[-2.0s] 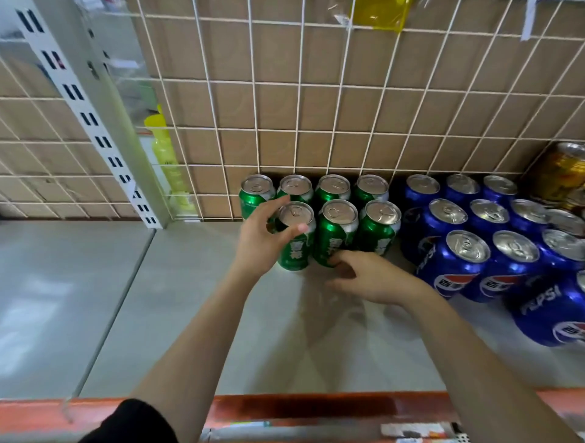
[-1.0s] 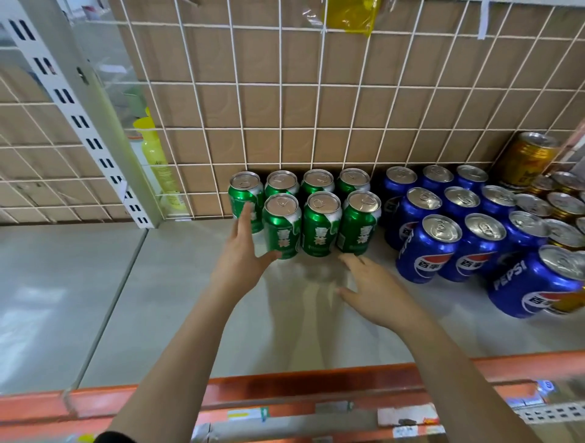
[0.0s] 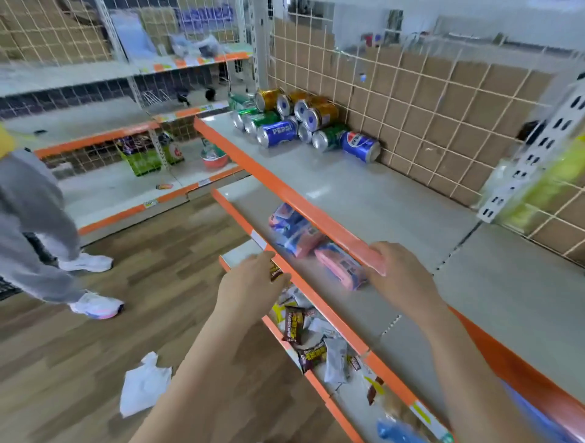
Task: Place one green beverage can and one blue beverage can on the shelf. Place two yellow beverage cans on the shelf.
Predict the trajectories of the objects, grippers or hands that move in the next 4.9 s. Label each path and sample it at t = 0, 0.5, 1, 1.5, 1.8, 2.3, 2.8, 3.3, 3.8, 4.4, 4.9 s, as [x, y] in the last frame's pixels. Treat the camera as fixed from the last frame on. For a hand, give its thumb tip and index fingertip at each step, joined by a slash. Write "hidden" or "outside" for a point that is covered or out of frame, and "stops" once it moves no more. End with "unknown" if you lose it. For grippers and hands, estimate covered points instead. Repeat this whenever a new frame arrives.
gold Red Bull can: [268, 100] [268, 100] [268, 100] [268, 100] [273, 93] [268, 83] [257, 71] [254, 110] [270, 175] outside outside
gold Red Bull can: [321, 116] [321, 116] [321, 116] [321, 116] [324, 119] [325, 115] [307, 105] [272, 130] [284, 221] outside hidden
left hand: [288, 267]/[274, 246] [243, 191]/[236, 179] [253, 118]/[249, 112] [272, 89]/[269, 83] [276, 108]/[273, 91] [273, 89]/[267, 76] [264, 68]/[264, 63] [262, 100]/[282, 101] [283, 173]/[301, 180] outside unknown
right hand: [363, 268]/[368, 251] [299, 188]/[308, 174] [305, 120]/[314, 117] [318, 105]/[337, 109] [318, 106]/[342, 113] [317, 107]/[343, 106] [304, 102]/[317, 95] [278, 110]/[290, 117] [293, 186]/[318, 206] outside unknown

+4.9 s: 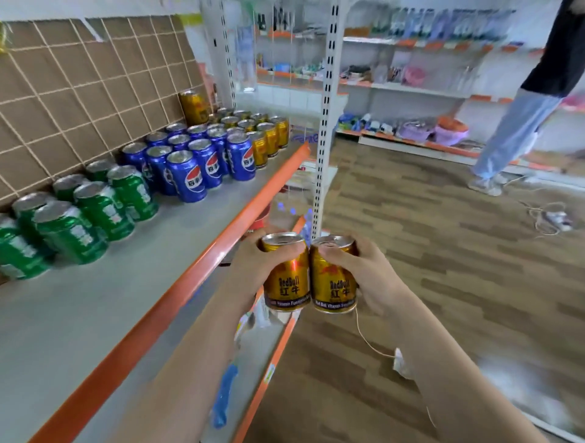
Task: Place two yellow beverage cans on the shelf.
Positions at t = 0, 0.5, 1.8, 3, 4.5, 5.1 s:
gold Red Bull can: [285, 271] [303, 175] [220, 83] [211, 95] [213, 102] [215, 95]
gold Red Bull can: [334, 274] [331, 171] [235, 82] [226, 90] [225, 96] [226, 90]
left hand: [304, 252]/[296, 237] [314, 150]/[298, 150] [226, 69]/[212, 70] [217, 83]/[201, 86] [217, 91]/[206, 87] [220, 98]/[201, 81]
right hand: [316, 251]/[325, 239] [312, 161]/[318, 151] [225, 74]/[222, 67] [222, 88]/[222, 85] [217, 88]/[216, 83] [231, 102]/[223, 80]

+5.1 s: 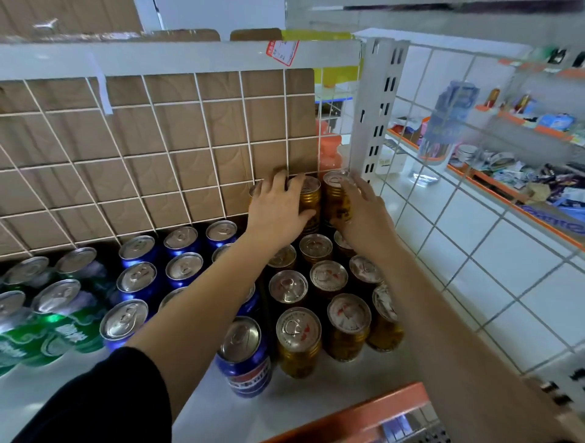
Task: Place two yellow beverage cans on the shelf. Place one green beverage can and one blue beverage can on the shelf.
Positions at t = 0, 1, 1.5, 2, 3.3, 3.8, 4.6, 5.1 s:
left hand: [312, 209]/[300, 171] outside unknown
right hand: [332, 218]/[341, 177] outside outside unknown

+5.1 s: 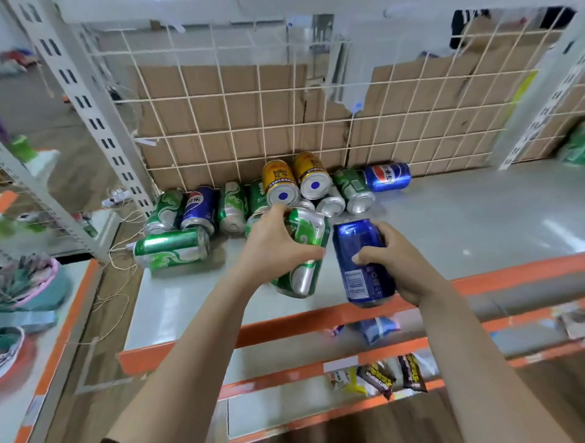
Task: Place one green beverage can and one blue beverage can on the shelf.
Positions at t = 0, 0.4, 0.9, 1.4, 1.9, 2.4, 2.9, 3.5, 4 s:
green Sprite can: [301, 253] [499, 281] outside outside outside outside outside outside outside
blue Pepsi can: [363, 261] [558, 311] outside outside outside outside outside outside outside
left hand: [324, 248]/[301, 213] [532, 280]/[520, 257] outside outside outside outside outside outside outside
right hand: [354, 261]/[349, 229] [548, 275]/[548, 265] outside outside outside outside outside outside outside

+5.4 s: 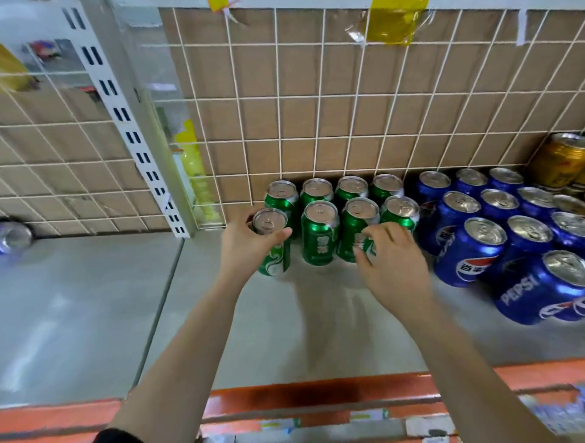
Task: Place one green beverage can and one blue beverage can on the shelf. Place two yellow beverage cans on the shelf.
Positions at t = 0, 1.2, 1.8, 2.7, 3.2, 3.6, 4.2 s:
green Sprite can: [271, 241] [283, 235] [289, 242] stops
left hand: [289, 230]/[272, 210] [301, 225]/[266, 207] [269, 294]/[240, 252] outside outside outside outside
right hand: [358, 250]/[365, 236] [345, 260]/[355, 228] [321, 304]/[330, 262] outside outside outside outside

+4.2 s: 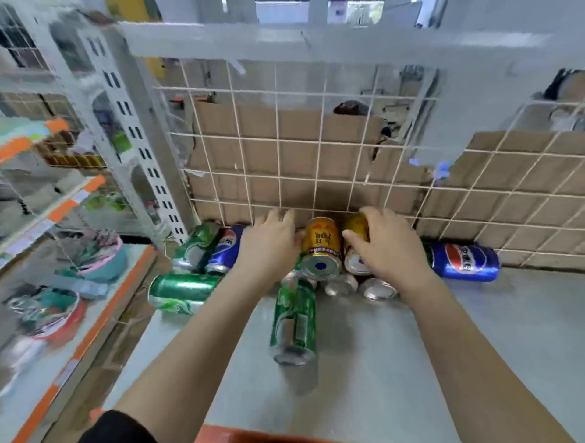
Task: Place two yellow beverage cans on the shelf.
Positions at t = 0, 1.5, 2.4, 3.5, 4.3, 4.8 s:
gold Red Bull can: [321, 248] [508, 356] outside hidden outside outside
gold Red Bull can: [357, 243] [571, 382] outside hidden outside outside
left hand: [302, 228]/[290, 209] [569, 350]/[531, 309] unknown
right hand: [344, 231]/[361, 212] outside unknown

